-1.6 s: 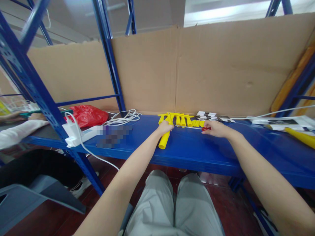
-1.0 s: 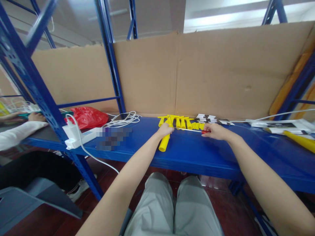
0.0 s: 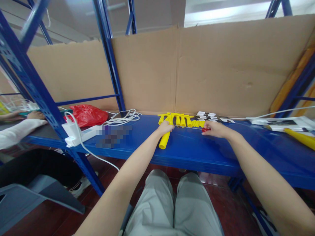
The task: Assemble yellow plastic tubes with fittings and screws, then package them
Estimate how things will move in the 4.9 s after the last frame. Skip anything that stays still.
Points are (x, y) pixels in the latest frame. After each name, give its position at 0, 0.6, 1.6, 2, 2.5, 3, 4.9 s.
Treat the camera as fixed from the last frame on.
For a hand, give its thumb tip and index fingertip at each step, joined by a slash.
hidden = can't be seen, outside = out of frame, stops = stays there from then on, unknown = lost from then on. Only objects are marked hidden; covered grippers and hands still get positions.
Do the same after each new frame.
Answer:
yellow plastic tube with T-shaped head: (166, 135) (166, 135) (166, 135) (165, 131) (165, 130) (166, 126) (180, 129)
red-handled screwdriver: (202, 129) (202, 128) (203, 128) (203, 130) (213, 133) (213, 132) (217, 133)
left hand: (172, 128)/(172, 129) (172, 129)/(172, 130) (173, 128)/(173, 127) (169, 123)/(170, 121) (167, 119)/(168, 115) (171, 119)/(174, 110) (182, 131)/(189, 129)
right hand: (201, 133)/(205, 130) (200, 132)/(205, 130) (203, 132)/(205, 131) (204, 133)/(206, 132) (216, 135)/(215, 135) (216, 128)/(216, 133) (208, 129)/(210, 129)

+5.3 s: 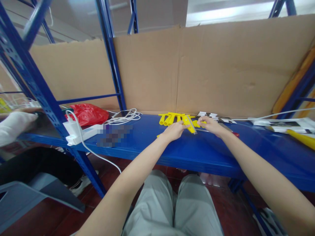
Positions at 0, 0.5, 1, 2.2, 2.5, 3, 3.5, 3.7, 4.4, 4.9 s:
yellow plastic tube with T-shaped head: (180, 128) (181, 128) (181, 128) (182, 128) (183, 127) (178, 120) (177, 131) (177, 133) (178, 134) (178, 135)
left hand: (182, 128)/(189, 126) (183, 128)/(190, 127) (184, 129)/(190, 128) (184, 128)/(191, 124) (184, 129)/(193, 125) (181, 122)/(189, 112) (186, 124)/(183, 112) (188, 127)/(186, 115) (187, 131)/(185, 120) (187, 131)/(186, 121)
right hand: (197, 122)/(197, 124) (192, 125)/(193, 128) (192, 126)/(193, 129) (191, 126)/(192, 121) (193, 125)/(194, 120) (210, 118)/(209, 119) (218, 128)/(218, 130) (218, 128)/(218, 129) (218, 129)/(217, 131) (198, 119)/(197, 121)

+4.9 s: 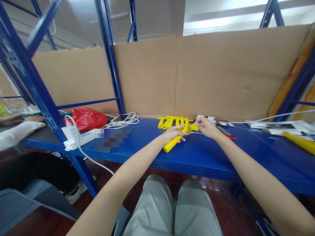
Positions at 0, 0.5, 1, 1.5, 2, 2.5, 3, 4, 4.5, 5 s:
yellow plastic tube with T-shaped head: (177, 138) (178, 139) (178, 139) (178, 137) (175, 134) (171, 131) stops
red-handled screwdriver: (217, 136) (217, 136) (217, 136) (217, 136) (217, 136) (214, 135) (210, 128) (207, 118) (206, 119) (200, 124)
left hand: (186, 135)/(185, 125) (187, 134)/(187, 124) (187, 134)/(187, 123) (187, 132)/(187, 121) (183, 126)/(181, 116) (177, 122)/(173, 113) (179, 123)/(174, 115) (180, 126)/(175, 117) stops
right hand: (196, 123)/(195, 124) (190, 124)/(192, 127) (190, 124)/(190, 121) (188, 122)/(187, 121) (196, 126)/(196, 122) (216, 137)/(214, 138) (212, 130)/(211, 131) (207, 122)/(210, 121) (207, 123)/(208, 121) (202, 126)/(201, 124)

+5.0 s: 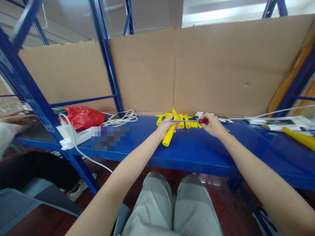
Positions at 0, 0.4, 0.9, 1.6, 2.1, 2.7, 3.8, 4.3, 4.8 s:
red-handled screwdriver: (198, 121) (198, 122) (202, 120) (205, 121) stops
right hand: (202, 123)/(200, 121) (200, 124)/(199, 122) (204, 123)/(203, 121) (207, 124)/(208, 121) (206, 125)/(207, 123) stops

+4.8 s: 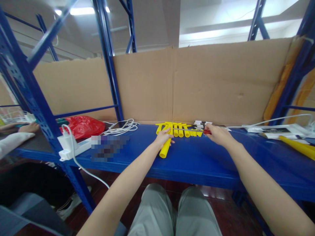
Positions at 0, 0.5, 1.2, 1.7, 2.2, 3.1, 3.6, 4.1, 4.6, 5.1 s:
right hand: (207, 132)/(204, 131) (206, 132)/(204, 131) (203, 135)/(205, 134) (202, 133)/(204, 135) (203, 135)/(205, 135) (201, 136)/(203, 133) stops

